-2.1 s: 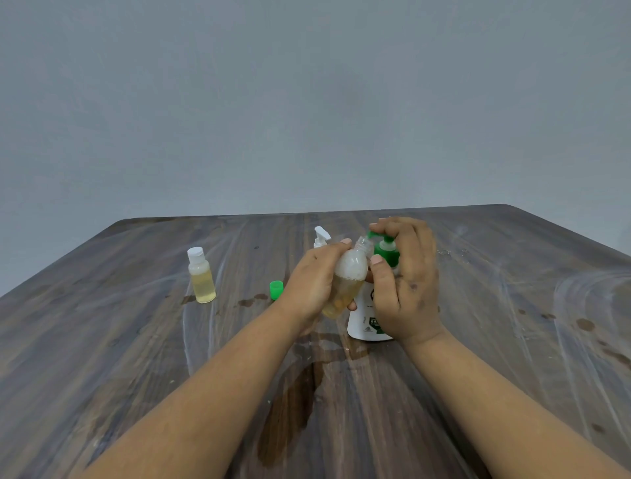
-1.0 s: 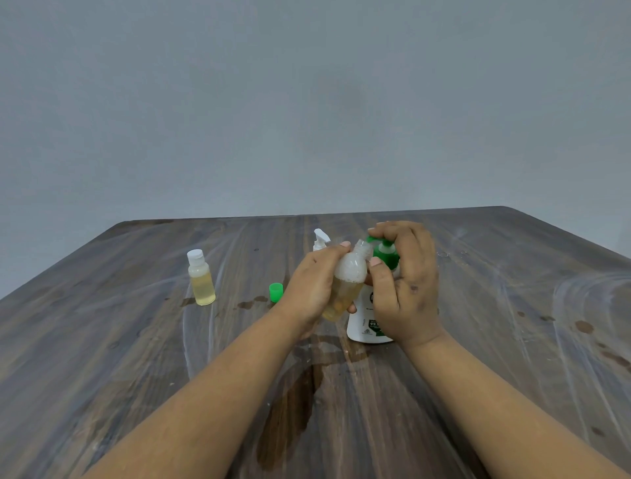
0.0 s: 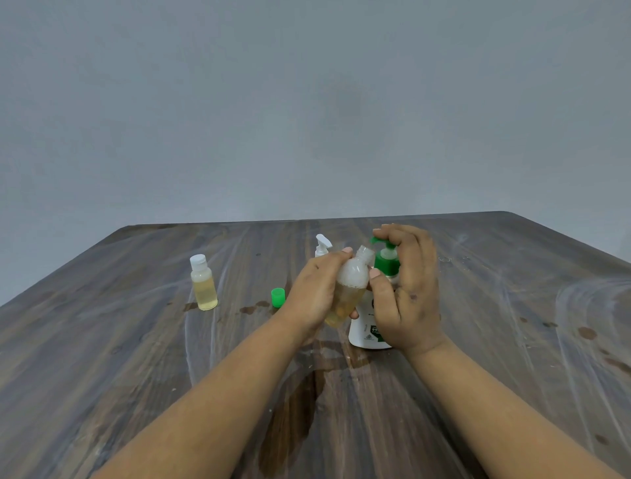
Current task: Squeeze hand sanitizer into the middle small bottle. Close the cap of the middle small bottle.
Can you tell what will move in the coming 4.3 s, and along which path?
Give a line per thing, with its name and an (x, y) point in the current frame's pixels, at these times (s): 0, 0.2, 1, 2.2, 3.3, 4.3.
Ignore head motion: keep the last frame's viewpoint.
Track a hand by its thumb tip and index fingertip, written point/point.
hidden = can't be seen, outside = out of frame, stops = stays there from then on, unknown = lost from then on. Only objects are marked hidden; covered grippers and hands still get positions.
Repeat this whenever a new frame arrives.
small oval bottle of yellow liquid: (349, 287) (349, 287) (351, 287) (293, 265) (244, 276) (242, 275)
small green cap: (278, 296) (278, 296) (278, 296) hidden (277, 253) (259, 247)
white Dettol bottle with green pump: (376, 307) (376, 307) (376, 307) (368, 296) stops
left hand: (349, 249)/(368, 278) (350, 248)/(368, 277) (349, 247)/(369, 275) (309, 270)/(304, 254) (263, 281)/(257, 258) (262, 280)/(256, 261)
right hand: (378, 265)/(375, 235) (380, 263)/(374, 238) (379, 269)/(375, 237) (374, 272)/(388, 220) (275, 257)/(277, 247) (256, 254)/(257, 238)

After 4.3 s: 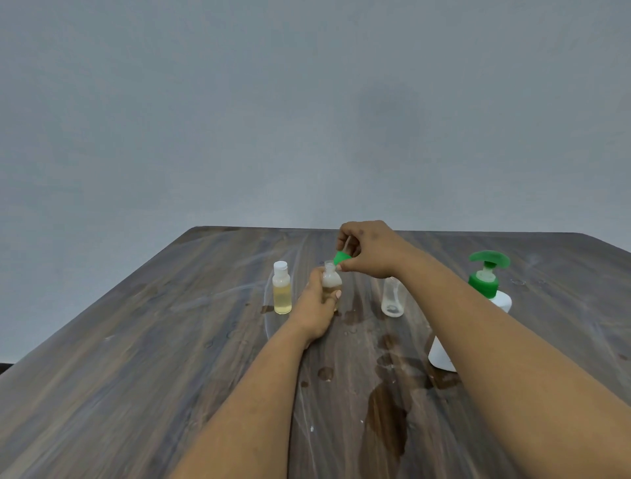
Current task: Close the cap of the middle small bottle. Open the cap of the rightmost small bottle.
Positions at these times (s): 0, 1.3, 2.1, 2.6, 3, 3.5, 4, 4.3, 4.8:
small green cap: (341, 259) (328, 270) (330, 264) stops
left hand: (336, 290)/(330, 270) (337, 289)/(321, 257) (333, 293)/(329, 279) (338, 294)/(327, 281) (353, 295)/(320, 251) (389, 290)/(377, 254) (396, 306)/(383, 287) stops
right hand: (337, 265)/(338, 249) (318, 259)/(336, 261) (323, 271)/(335, 265) (321, 272)/(332, 261) (364, 231)/(369, 218) (396, 271)/(410, 270) (392, 278)/(401, 274) (398, 291)/(380, 278) (380, 282)/(372, 265)

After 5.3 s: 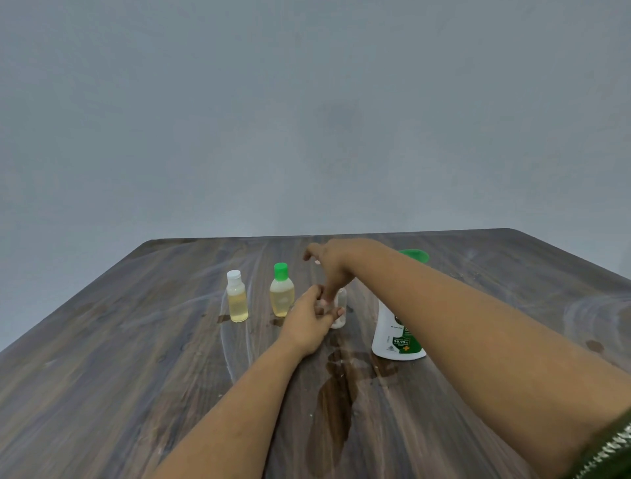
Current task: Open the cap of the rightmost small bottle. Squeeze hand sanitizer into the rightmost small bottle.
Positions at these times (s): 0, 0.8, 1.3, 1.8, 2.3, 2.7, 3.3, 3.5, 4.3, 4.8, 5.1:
small clear bottle: (337, 307) (336, 307) (334, 307) (316, 310) (298, 313) (304, 308) (359, 308) (378, 303) (376, 293) stops
small white pump cap: (321, 264) (321, 258) (321, 255) (333, 250) (325, 337) (333, 338) stops
left hand: (342, 307)/(333, 294) (340, 309)/(334, 291) (338, 310)/(330, 294) (325, 313)/(311, 298) (309, 316)/(298, 299) (310, 308)/(309, 302) (372, 284)/(373, 287) (394, 279)/(393, 283) (378, 261)/(405, 289) stops
right hand: (326, 299)/(310, 257) (333, 286)/(320, 278) (333, 265)/(313, 249) (340, 255)/(336, 250) (316, 341)/(319, 324) (336, 314)/(333, 313) (407, 273)/(405, 243) (405, 277)/(404, 241) (409, 280)/(406, 248) (415, 285)/(405, 249) (416, 287)/(400, 257)

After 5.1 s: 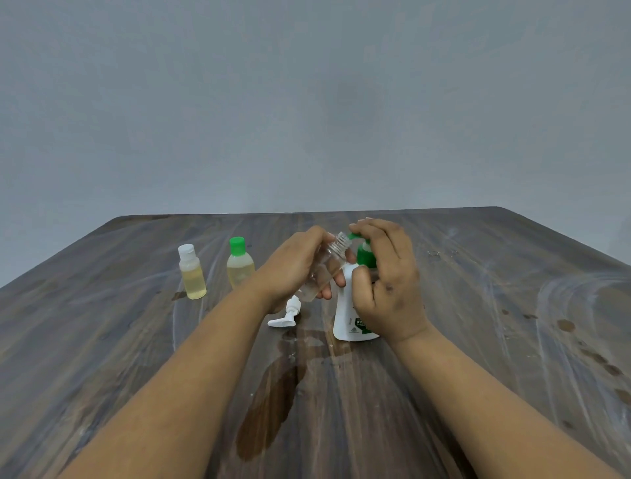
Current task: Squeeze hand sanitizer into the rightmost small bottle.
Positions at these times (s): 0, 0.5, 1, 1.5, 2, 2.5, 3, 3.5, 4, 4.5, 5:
right hand: (368, 261)/(355, 229) (366, 261)/(355, 230) (365, 262)/(354, 232) (363, 262)/(355, 231) stops

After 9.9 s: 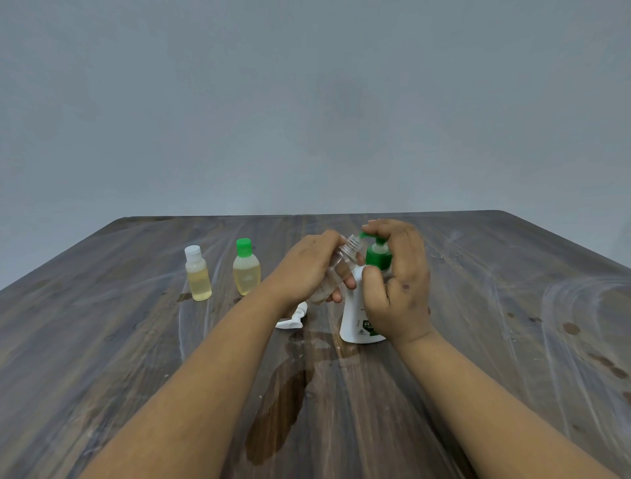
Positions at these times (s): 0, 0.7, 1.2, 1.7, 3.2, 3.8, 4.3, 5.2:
right hand: (373, 264)/(365, 232) (374, 262)/(364, 235) (371, 263)/(365, 233) (369, 265)/(365, 230) (370, 264)/(365, 229) (372, 262)/(363, 234) (372, 261)/(363, 235) (373, 262)/(369, 219)

